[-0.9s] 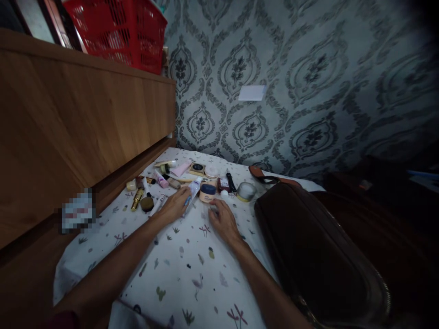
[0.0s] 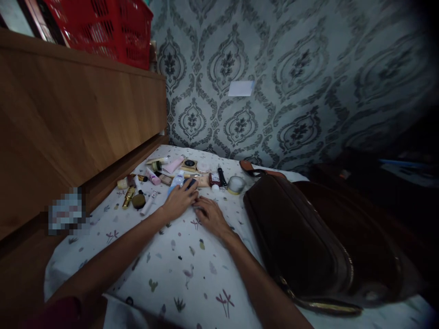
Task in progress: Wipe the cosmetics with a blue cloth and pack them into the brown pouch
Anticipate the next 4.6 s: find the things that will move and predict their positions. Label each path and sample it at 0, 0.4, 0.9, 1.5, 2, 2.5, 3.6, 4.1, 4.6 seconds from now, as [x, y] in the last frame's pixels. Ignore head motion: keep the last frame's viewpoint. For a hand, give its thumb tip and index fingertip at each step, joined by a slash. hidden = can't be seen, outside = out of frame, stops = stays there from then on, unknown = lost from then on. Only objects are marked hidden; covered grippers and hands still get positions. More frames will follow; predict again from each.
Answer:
blue cloth: [173, 187] [165, 187] [174, 178] [168, 174] [184, 167] [192, 172] [194, 206] [148, 203] hidden
pink round cosmetic jar: [203, 167] [203, 167] [203, 167] [203, 167] [203, 167] [205, 168] [212, 195] [210, 202] [210, 202]
peach jar with navy lid: [192, 186] hidden hidden hidden hidden hidden [160, 202] [167, 203] [174, 203]
beige cosmetic tube: [201, 181] [201, 181] [204, 179] [195, 168] [182, 174] stops
left hand: [191, 198]/[196, 194] [189, 191]/[192, 190] [195, 183]/[196, 183] [189, 174]/[189, 168] [206, 164]/[205, 160] [209, 167]/[206, 160] [214, 187]/[208, 194] [187, 211]/[185, 200] [173, 210]/[176, 195]
right hand: [197, 211]/[190, 206] [200, 208]/[194, 204] [201, 208]/[195, 205] [202, 208]/[196, 205] [202, 208]/[196, 205] [202, 208]/[197, 205] [219, 193]/[221, 192] [211, 200]/[212, 193] [210, 200]/[212, 193]

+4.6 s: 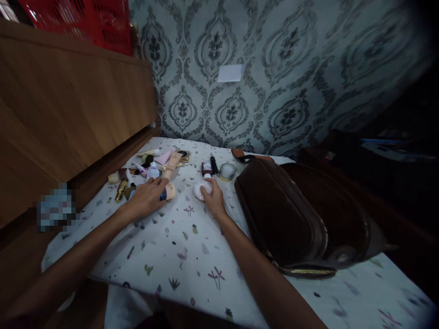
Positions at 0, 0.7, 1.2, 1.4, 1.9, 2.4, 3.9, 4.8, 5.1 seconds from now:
blue cloth: hidden hidden [184, 192] [194, 201] [188, 202] [188, 203] [188, 202] [185, 197] [196, 202]
pink round cosmetic jar: [202, 189] [199, 190] [200, 198] [201, 201] [199, 202] [198, 204] [199, 204] [192, 206] [197, 204]
peach jar with navy lid: [167, 192] [166, 182] stops
left hand: [166, 199]/[168, 184] [169, 187]/[171, 175] [210, 194]/[213, 188] [199, 190]/[201, 190] [194, 187]/[193, 191] [197, 185]/[196, 191] [194, 179]/[196, 184] [188, 175]/[193, 183] [204, 192]/[205, 184]
right hand: [202, 187]/[204, 180] [192, 196]/[200, 177] [194, 205]/[197, 196] [192, 207]/[197, 193] [190, 210]/[196, 191] [190, 212]/[194, 192] [187, 214]/[193, 191] [196, 194]/[187, 200] unknown

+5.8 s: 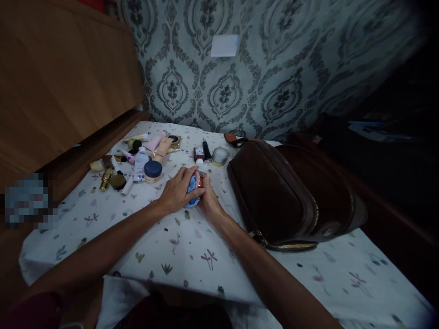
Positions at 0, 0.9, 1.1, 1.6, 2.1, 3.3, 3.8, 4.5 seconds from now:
blue cloth: [192, 190] [190, 188] [191, 188] [189, 187] [182, 185] [188, 188] [193, 196] [235, 144]
pink round cosmetic jar: [200, 182] [203, 181] [202, 180] [201, 180] [198, 180] [200, 174] [205, 182] [257, 160]
left hand: [204, 188]/[199, 168] [201, 195]/[205, 169] [203, 198]/[200, 165] [201, 195]/[200, 167] [192, 168]/[192, 177] [196, 178]/[192, 178] [201, 192]/[204, 177] [252, 126]/[252, 126]
right hand: [205, 171]/[183, 175] [210, 166]/[191, 174] [209, 166]/[191, 172] [208, 167]/[190, 172] [203, 169]/[197, 171] [209, 165]/[200, 175] [210, 165]/[203, 172] [277, 134]/[256, 147]

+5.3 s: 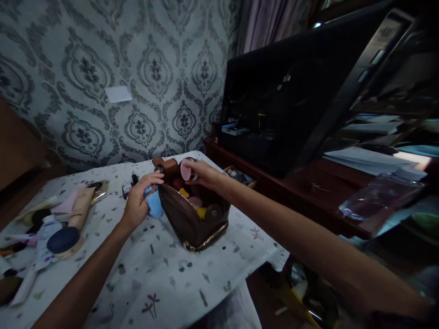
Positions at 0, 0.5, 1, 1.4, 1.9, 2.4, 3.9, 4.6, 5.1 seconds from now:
blue cloth: [154, 202] [151, 206] [151, 206] [150, 206] [151, 207] [153, 208] [143, 211] [121, 244] [119, 199]
pink round cosmetic jar: [187, 170] hidden hidden hidden hidden [185, 179] [184, 180] hidden hidden
left hand: [156, 185]/[165, 185] [155, 187]/[161, 187] [154, 187]/[160, 186] [154, 187]/[160, 186] [154, 188]/[160, 186] [156, 191]/[163, 183] [143, 200]/[147, 183] [123, 241]/[125, 237] [112, 203]/[114, 198]
right hand: [183, 163]/[182, 165] [184, 174]/[187, 174] [187, 179]/[185, 171] [183, 179]/[184, 175] [182, 178]/[185, 176] [187, 185]/[186, 172] [146, 262]/[151, 266] [121, 225]/[127, 230] [121, 232]/[126, 238]

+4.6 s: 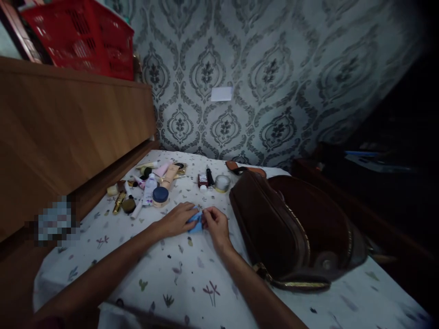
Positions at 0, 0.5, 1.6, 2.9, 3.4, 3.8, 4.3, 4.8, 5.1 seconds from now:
blue cloth: [195, 222] [195, 183] [194, 170] [190, 192] [189, 194] [184, 192] [178, 189] hidden hidden
gold and black square compact: [180, 168] [180, 168] hidden [193, 180] [194, 183] [194, 194] [196, 195] [198, 197] [197, 199]
left hand: [197, 220]/[197, 219] [190, 184]/[192, 181] [190, 168]/[194, 162] [187, 181]/[190, 179] [187, 181]/[193, 177] [189, 191]/[191, 190] [182, 203]/[194, 196] [192, 198]/[194, 193] [192, 201]/[194, 192]
right hand: [203, 208]/[203, 214] [200, 213]/[201, 220] [200, 213]/[200, 221] [200, 216]/[199, 221] [200, 215]/[199, 221] [202, 213]/[201, 218] [206, 212]/[206, 204] [201, 215]/[199, 205] [201, 211]/[208, 197]

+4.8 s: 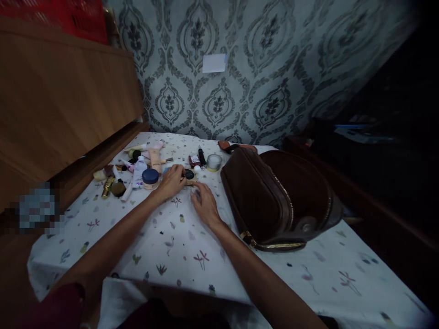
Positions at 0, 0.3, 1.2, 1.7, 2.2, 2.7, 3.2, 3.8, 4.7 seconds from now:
blue cloth: hidden hidden [184, 167] [191, 184] [184, 179] [183, 183] [183, 181] [194, 181] [191, 183]
gold and black square compact: [189, 176] [189, 178] [187, 189] [197, 191] [191, 189] [193, 186] [192, 185] [201, 189] [202, 187]
left hand: [183, 177]/[185, 173] [183, 180]/[185, 172] [174, 168]/[182, 167] [188, 180]/[190, 179] [179, 175]/[189, 171] [178, 179]/[186, 177] [178, 176]/[187, 177] [190, 185]/[201, 181] [189, 183]/[197, 175]
right hand: [193, 193]/[191, 184] [193, 189]/[200, 176] [191, 192]/[193, 189] [190, 192]/[194, 192] [190, 190]/[194, 190] [194, 189]/[199, 184] [192, 189]/[194, 185] [196, 188]/[203, 193] [199, 186]/[204, 183]

